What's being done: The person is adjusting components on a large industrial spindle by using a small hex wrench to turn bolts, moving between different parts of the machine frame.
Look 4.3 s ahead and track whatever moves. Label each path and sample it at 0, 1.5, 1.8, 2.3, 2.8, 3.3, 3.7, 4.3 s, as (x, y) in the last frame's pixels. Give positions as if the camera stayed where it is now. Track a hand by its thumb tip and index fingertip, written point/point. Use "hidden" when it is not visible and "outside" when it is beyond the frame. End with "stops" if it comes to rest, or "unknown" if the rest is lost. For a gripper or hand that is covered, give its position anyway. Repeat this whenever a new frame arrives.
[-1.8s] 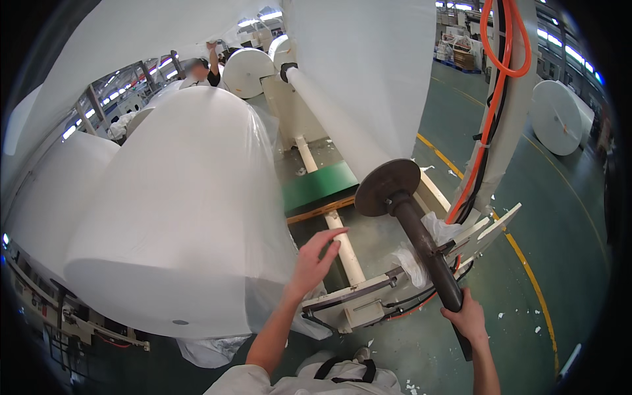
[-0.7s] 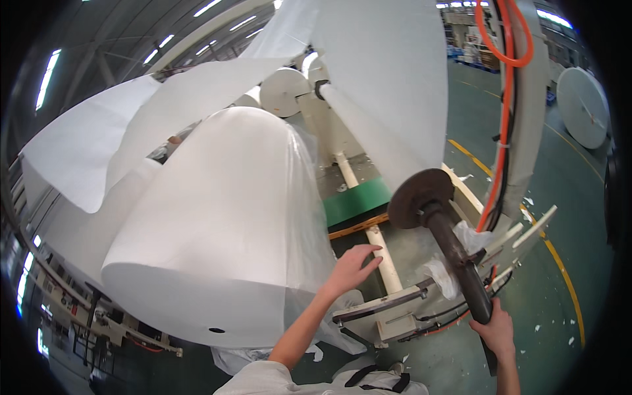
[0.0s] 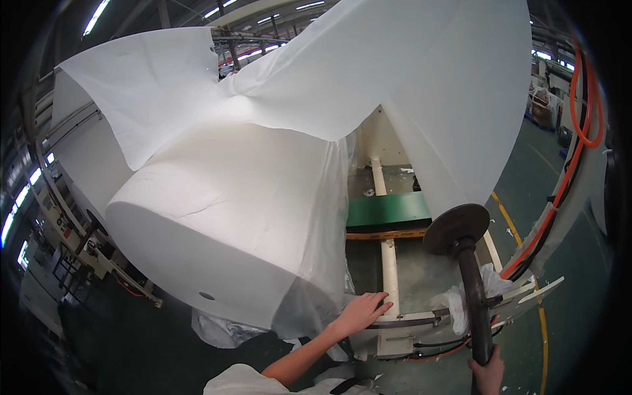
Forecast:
metal spindle shaft with round flange: (459, 237) (459, 237) (458, 236) (460, 242) (464, 250) (461, 247) (461, 240) (458, 236)
long white paper sheet: (459, 99) (459, 99) (459, 99) (458, 114) (460, 136) (443, 122) (428, 93) (405, 89)
left hand: (389, 304)/(386, 293) (391, 299)/(389, 292) (420, 271)/(423, 262) (458, 189)/(459, 190) (451, 199)/(459, 198) (416, 232)/(418, 217) (447, 197)/(432, 187) (422, 106)/(422, 117)
right hand: (472, 358)/(490, 345) (468, 363)/(494, 344) (469, 366)/(484, 350) (469, 369)/(491, 355) (468, 375)/(490, 362) (468, 374)/(489, 361) (468, 369)/(489, 357) (465, 363)/(484, 352)

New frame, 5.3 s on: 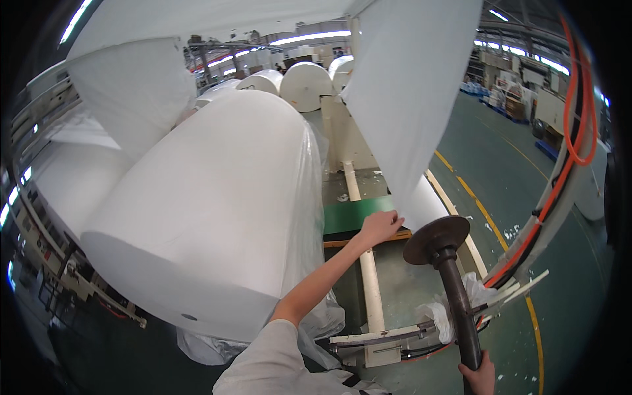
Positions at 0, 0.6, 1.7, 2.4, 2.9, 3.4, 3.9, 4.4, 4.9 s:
long white paper sheet: (410, 89) (410, 89) (410, 89) (410, 89) (410, 89) (432, 95) (433, 89) (394, 97) (388, 97)
left hand: (403, 219)/(393, 223) (380, 311)/(374, 303) (376, 317)/(365, 316) (375, 317)/(365, 315) (387, 293)/(378, 287) (470, 195)/(447, 182) (443, 167)/(437, 169) (416, 127)/(413, 115) (379, 286)/(379, 279)
right hand: (460, 369)/(478, 354) (459, 347)/(473, 323) (459, 345)/(471, 321) (457, 345)/(472, 318) (453, 349)/(473, 321) (453, 349)/(471, 323) (455, 347)/(474, 325) (465, 340)/(481, 329) (418, 202)/(438, 179)

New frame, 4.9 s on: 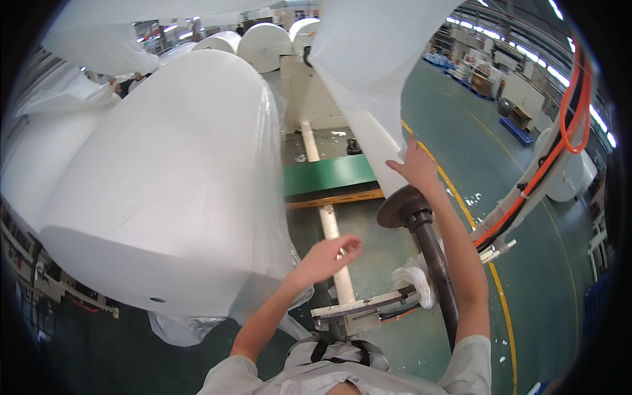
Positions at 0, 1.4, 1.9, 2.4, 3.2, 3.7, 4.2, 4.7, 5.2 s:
long white paper sheet: (370, 54) (404, 38) (395, 50) (419, 59) stops
left hand: (360, 251)/(359, 244) (367, 305)/(357, 306) (368, 313)/(360, 304) (370, 324)/(366, 306) (356, 296)/(347, 296) (350, 289)/(342, 294) (352, 289)/(343, 295) (351, 287)/(344, 296) (346, 288)/(340, 295)
right hand: (395, 163)/(416, 142) (422, 124)/(433, 125) (453, 104)/(465, 87) (482, 272)/(499, 247) (445, 328)/(461, 304) stops

